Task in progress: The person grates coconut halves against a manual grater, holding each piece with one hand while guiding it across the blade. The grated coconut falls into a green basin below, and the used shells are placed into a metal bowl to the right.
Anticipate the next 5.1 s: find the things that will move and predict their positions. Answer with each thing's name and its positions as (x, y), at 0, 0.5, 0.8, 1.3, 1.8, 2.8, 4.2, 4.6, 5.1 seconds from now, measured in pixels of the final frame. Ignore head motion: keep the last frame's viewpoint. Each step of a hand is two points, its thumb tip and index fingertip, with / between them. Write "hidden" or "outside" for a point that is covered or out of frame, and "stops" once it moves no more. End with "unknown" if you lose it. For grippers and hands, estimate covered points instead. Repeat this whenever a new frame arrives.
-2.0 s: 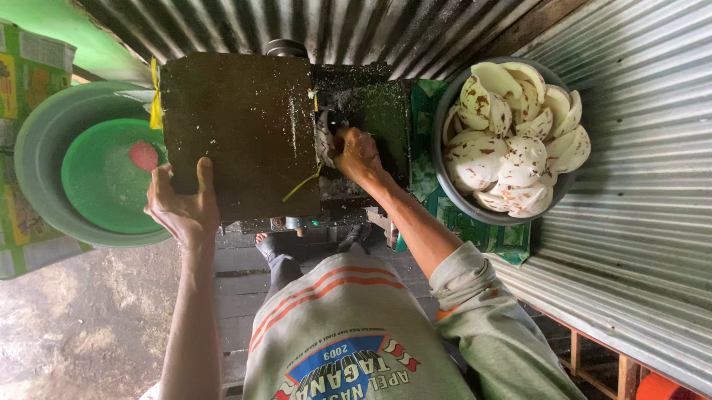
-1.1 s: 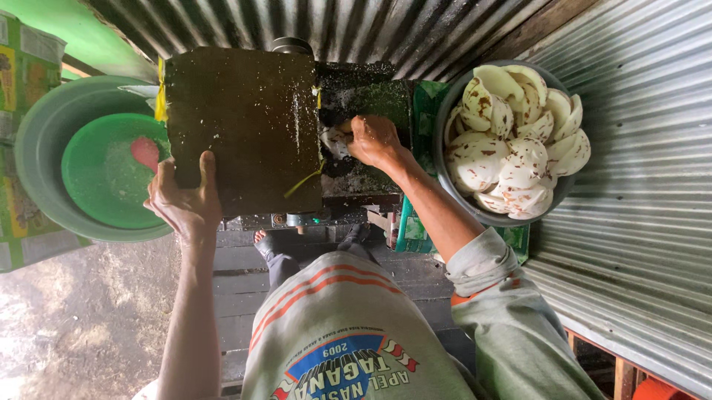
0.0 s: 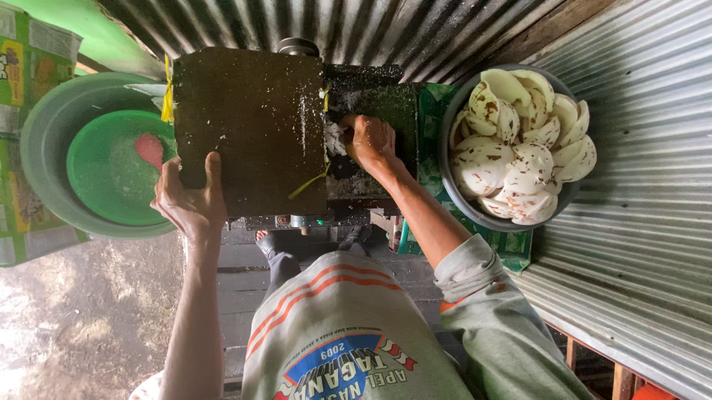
right hand: (362, 122)/(353, 130) (353, 125)/(353, 141) (358, 135)/(352, 133) (352, 124)/(348, 136) (347, 143)/(347, 134) (349, 127)/(339, 136) (354, 113)/(348, 134) (354, 119)/(348, 137) (345, 117)/(348, 130)

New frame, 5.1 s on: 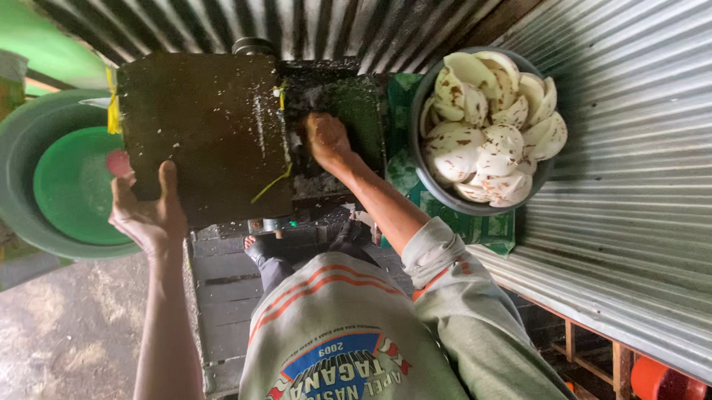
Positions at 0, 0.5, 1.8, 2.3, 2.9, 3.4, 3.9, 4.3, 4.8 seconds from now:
curved white coconut piece: (471, 71) (473, 74) (495, 56) (371, 106) (318, 141) (309, 136) (306, 137) (304, 136) (299, 138)
left hand: (166, 167)/(147, 176) (170, 173)/(146, 182) (171, 171)/(154, 191) (167, 169)/(148, 180) (169, 162)/(140, 176) stops
right hand: (308, 116)/(313, 129) (455, 109)/(465, 91) (516, 54)/(521, 39) (384, 118)/(382, 113) (331, 148)/(327, 122) (318, 147)/(312, 125) (314, 144)/(306, 132) (317, 144)/(304, 134) (304, 150)/(298, 129)

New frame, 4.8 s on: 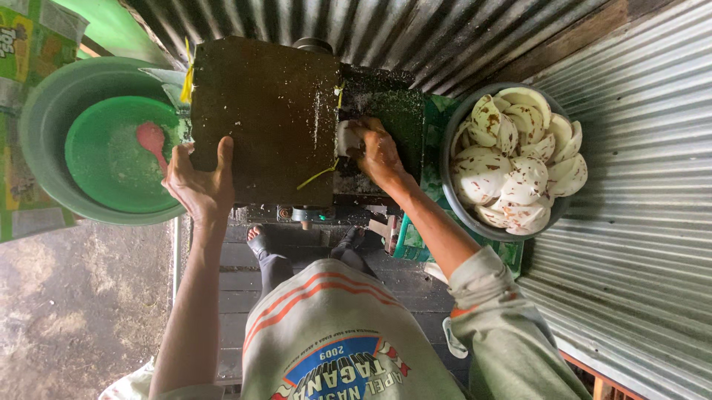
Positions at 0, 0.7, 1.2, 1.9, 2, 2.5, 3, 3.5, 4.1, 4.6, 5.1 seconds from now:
right hand: (352, 150)/(351, 128) (377, 137)/(363, 136) (375, 137)/(361, 134) (369, 133)/(364, 137) (368, 133)/(366, 136) (363, 136)/(366, 145) (364, 141)/(352, 133) (360, 142)/(357, 127) (366, 143)/(353, 131) (362, 132)/(360, 137) (360, 129)/(361, 143)

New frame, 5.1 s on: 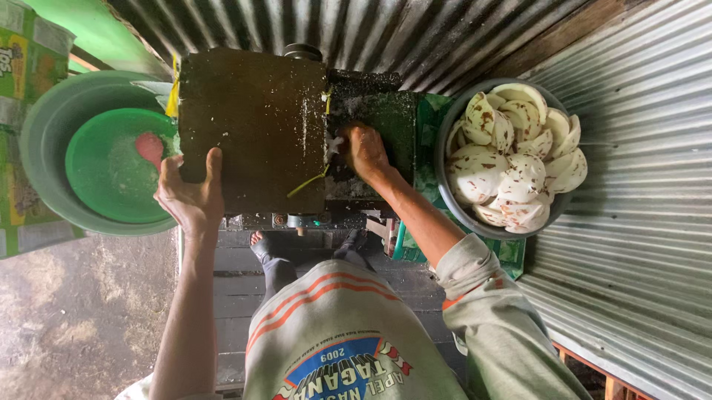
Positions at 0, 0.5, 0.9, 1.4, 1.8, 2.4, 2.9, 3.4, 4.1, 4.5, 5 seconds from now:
brown-speckled white coconut piece: (522, 179) (522, 179) (522, 179) (522, 179) (531, 174) (565, 173) (375, 153) (356, 155) (346, 154) stops
left hand: (216, 148)/(189, 156) (216, 148)/(186, 155) (214, 149)/(188, 156) (208, 159)/(188, 159) (208, 159)/(189, 166) (207, 161)/(187, 161) (217, 151)/(189, 161) stops
right hand: (354, 130)/(356, 145) (352, 129)/(343, 136) (347, 140)/(335, 139) (513, 168)/(536, 154) (512, 183)/(554, 169) (571, 183)/(584, 169) (385, 153)/(382, 126) (370, 161)/(369, 136) (356, 156)/(356, 131) (361, 151)/(350, 125) (366, 141)/(359, 148)

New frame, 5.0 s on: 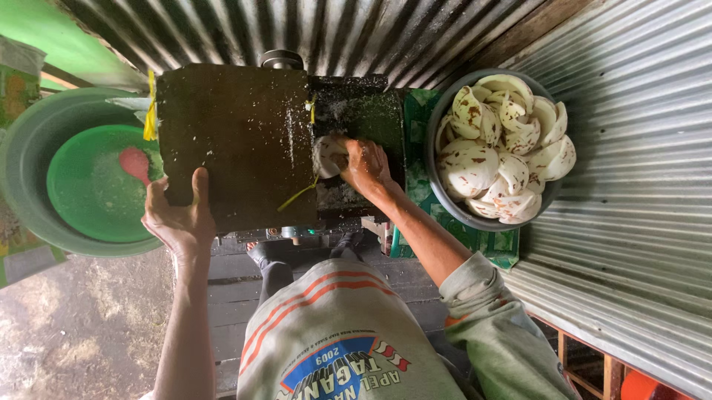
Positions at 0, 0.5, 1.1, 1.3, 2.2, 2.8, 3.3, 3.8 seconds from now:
brown-speckled white coconut piece: (329, 157) (356, 145) (329, 146) (329, 147) (327, 147) (326, 149) stops
right hand: (352, 146)/(347, 153) (373, 134)/(361, 114) (341, 139)/(336, 125) (344, 143)/(341, 136) (345, 138)/(345, 140) (337, 159)/(338, 132) (339, 157)/(338, 136) (335, 162)/(330, 136)

